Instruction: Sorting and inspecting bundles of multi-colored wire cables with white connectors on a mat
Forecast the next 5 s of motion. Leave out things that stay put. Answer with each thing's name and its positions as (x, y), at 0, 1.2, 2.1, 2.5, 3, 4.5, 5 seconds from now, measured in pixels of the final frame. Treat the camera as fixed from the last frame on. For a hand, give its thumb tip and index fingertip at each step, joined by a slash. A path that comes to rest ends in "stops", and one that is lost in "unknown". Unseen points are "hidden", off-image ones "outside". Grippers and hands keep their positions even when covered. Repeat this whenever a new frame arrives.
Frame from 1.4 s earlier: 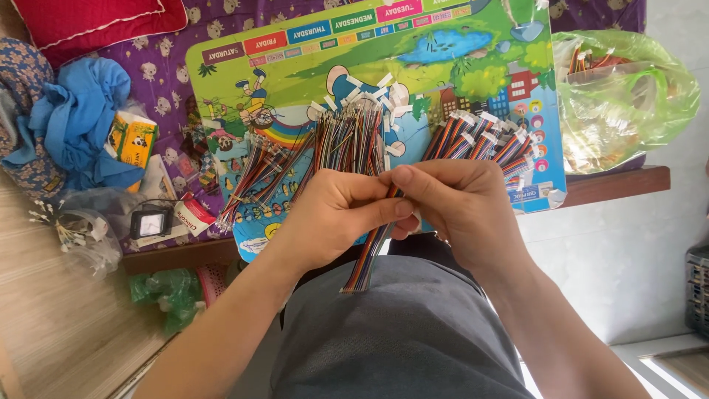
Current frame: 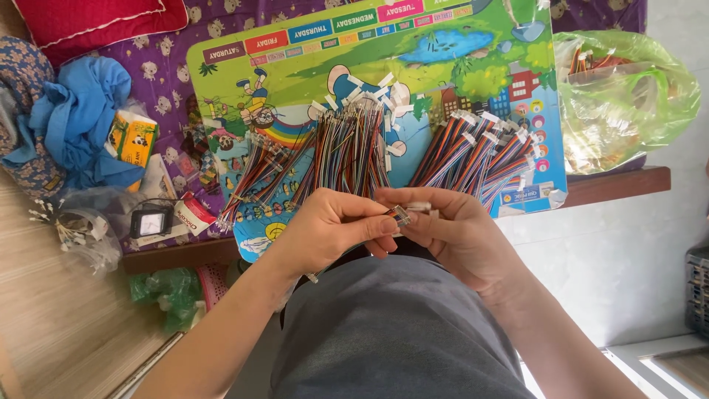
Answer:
multi-colored ribbon cable: (360, 225) (359, 228) (359, 230) (359, 228) (358, 241) (357, 246) (350, 247)
small white plastic connector: (419, 207) hidden (429, 219) (417, 215) (413, 231) (411, 241) (405, 232)
left hand: (395, 225)/(400, 233) (399, 234)/(401, 249) (400, 235)/(403, 252) (396, 232)/(396, 250) (396, 248)/(392, 259) (393, 252)/(396, 263) (390, 244)/(390, 258)
right hand: (404, 219)/(388, 193) (409, 214)/(402, 217) (435, 217)/(405, 210) (411, 223)/(395, 218) (419, 238)/(400, 217) (417, 245)/(405, 233) (407, 236)/(404, 226)

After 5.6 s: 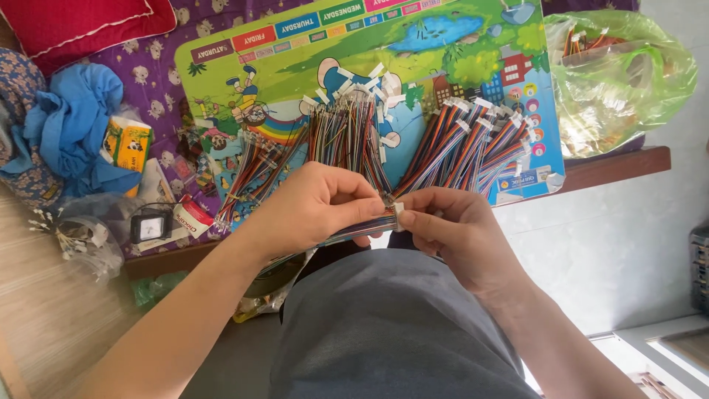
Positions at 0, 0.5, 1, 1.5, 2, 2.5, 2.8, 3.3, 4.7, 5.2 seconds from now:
multi-colored ribbon cable: (343, 234) (334, 241) (359, 232) (374, 221) (371, 214) (363, 205) (370, 211) (367, 208) hidden hidden
multi-colored ribbon cable: hidden hidden hidden hidden hidden hidden hidden hidden (336, 132) (340, 169)
left hand: (382, 208)/(387, 220) (379, 201)/(377, 227) (386, 201)/(384, 224) (381, 216)/(381, 239) (380, 214)/(372, 241) (375, 205)/(369, 225) (375, 210)/(375, 242) (373, 211)/(366, 225) (369, 191)/(378, 180) (325, 107)/(344, 106)
right hand: (400, 220)/(394, 212) (402, 223)/(395, 213) (403, 219)/(398, 208) (394, 223)/(392, 213) (388, 220)/(386, 214) (389, 209)/(387, 201) (387, 213)/(382, 207) (385, 215)/(383, 210) (366, 210)/(359, 210) (377, 240)/(369, 250)

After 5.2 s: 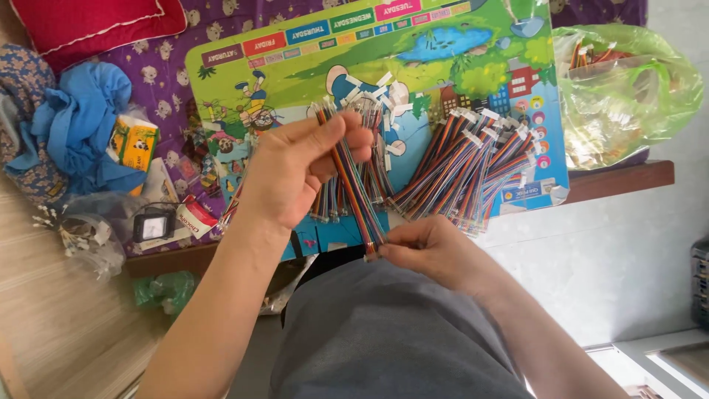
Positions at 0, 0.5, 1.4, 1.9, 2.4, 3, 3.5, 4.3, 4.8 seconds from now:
multi-colored ribbon cable: (349, 181) (374, 239) (377, 248) (375, 245) (367, 229) (372, 212) (362, 239) (331, 262) (333, 259)
small white plastic connector: hidden hidden hidden hidden hidden (433, 204) (414, 222) (413, 235) (409, 235)
left hand: (337, 121)/(356, 120) (406, 214)/(419, 210) (409, 225)/(416, 221) (410, 224)/(415, 223) (415, 202)/(420, 211) (395, 197)/(401, 208) (395, 249)/(399, 258) (399, 259)/(395, 264) (396, 257)/(392, 262)
right hand: (383, 251)/(375, 261) (399, 193)/(392, 197) (394, 179)/(385, 204) (395, 172)/(389, 203) (403, 168)/(394, 175) (442, 211)/(409, 152) (411, 230)/(391, 210) (421, 243)/(409, 229) (418, 245)/(406, 228)

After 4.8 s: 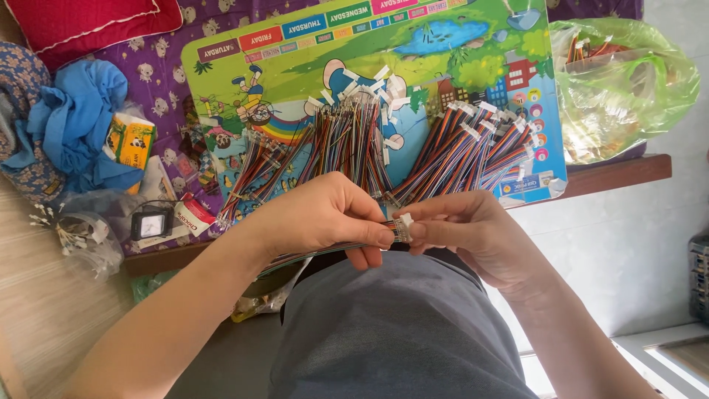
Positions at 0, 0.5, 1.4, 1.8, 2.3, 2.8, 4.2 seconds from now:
multi-colored ribbon cable: (330, 248) (329, 247) (329, 250) (326, 249) (324, 252) (331, 254) (377, 213)
small white plastic connector: (407, 224) (409, 223) (403, 232) (402, 228) (401, 230) (406, 235) (393, 214)
left hand: (393, 244)/(389, 250) (393, 243)/(391, 251) (388, 245)/(393, 250) (390, 247)/(394, 248) (387, 251)/(392, 252) (392, 249)/(397, 257) (384, 226)/(382, 245)
right hand: (415, 234)/(403, 218) (417, 233)/(405, 218) (411, 238)/(402, 225) (409, 235)/(403, 220) (405, 238)/(400, 224) (410, 237)/(403, 230) (389, 224)/(389, 211)

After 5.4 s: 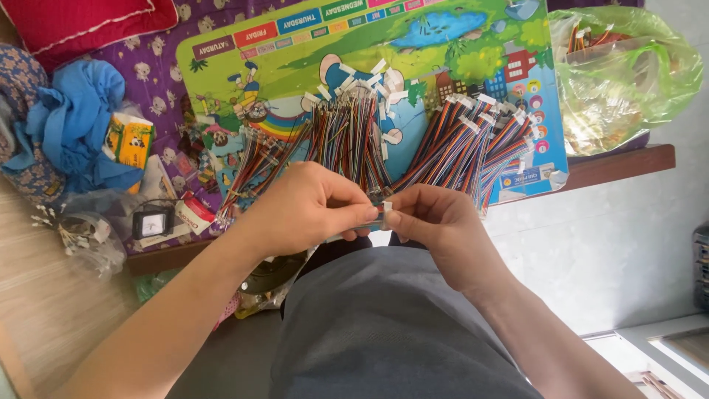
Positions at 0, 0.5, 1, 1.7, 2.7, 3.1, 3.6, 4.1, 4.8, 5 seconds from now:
multi-colored ribbon cable: (363, 224) (364, 208) (364, 206) (360, 210) hidden hidden hidden hidden hidden hidden
multi-colored ribbon cable: hidden hidden hidden hidden hidden (324, 169) (337, 139) (339, 134) (333, 185) (358, 224)
left hand: (370, 213)/(373, 230) (371, 216)/(372, 232) (379, 209)/(375, 227) (376, 218)/(375, 233) (319, 206)/(309, 200) (327, 201)/(319, 204) (370, 194)/(378, 184) (372, 192)/(385, 181) (325, 127)/(345, 132) (383, 191)/(387, 200)
right hand: (385, 218)/(383, 213) (386, 215)/(385, 209) (386, 209)/(386, 204) (384, 215)/(383, 204) (386, 155)/(387, 144) (395, 152)/(390, 141) (359, 214)/(378, 237) (369, 212)/(382, 235) (385, 233)/(371, 237) (379, 165)/(365, 163)

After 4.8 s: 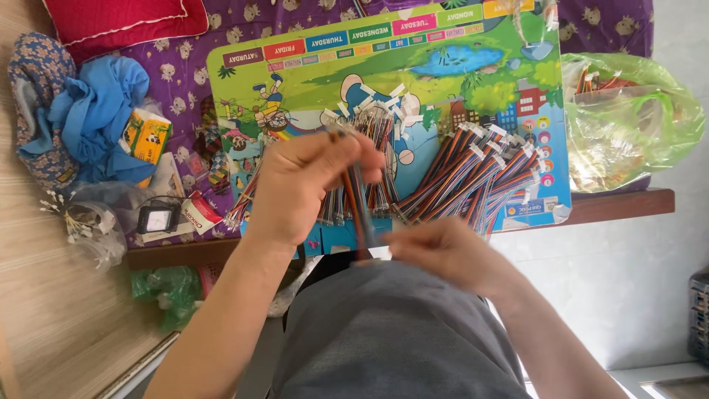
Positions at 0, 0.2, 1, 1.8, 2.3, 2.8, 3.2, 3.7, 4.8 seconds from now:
multi-colored ribbon cable: (357, 197) (375, 237) (381, 210) (364, 228) (337, 257) (336, 258) (335, 253) (335, 253) (344, 241)
small white plastic connector: hidden hidden hidden (432, 226) (409, 229) (410, 228) (409, 227) (410, 227) (404, 227)
left hand: (356, 143)/(373, 149) (402, 208)/(405, 217) (405, 204)/(410, 207) (405, 240)/(406, 247) (396, 249)/(393, 250) (397, 251)/(395, 254) (396, 244)/(392, 248) (397, 246)/(391, 250) (389, 241)/(385, 247)
right hand: (397, 249)/(382, 251) (401, 183)/(386, 180) (425, 164)/(402, 186) (405, 242)/(387, 211) (418, 235)/(406, 227) (419, 237)/(405, 225) (418, 237)/(405, 223) (418, 238)/(408, 225) (406, 234)/(402, 222)

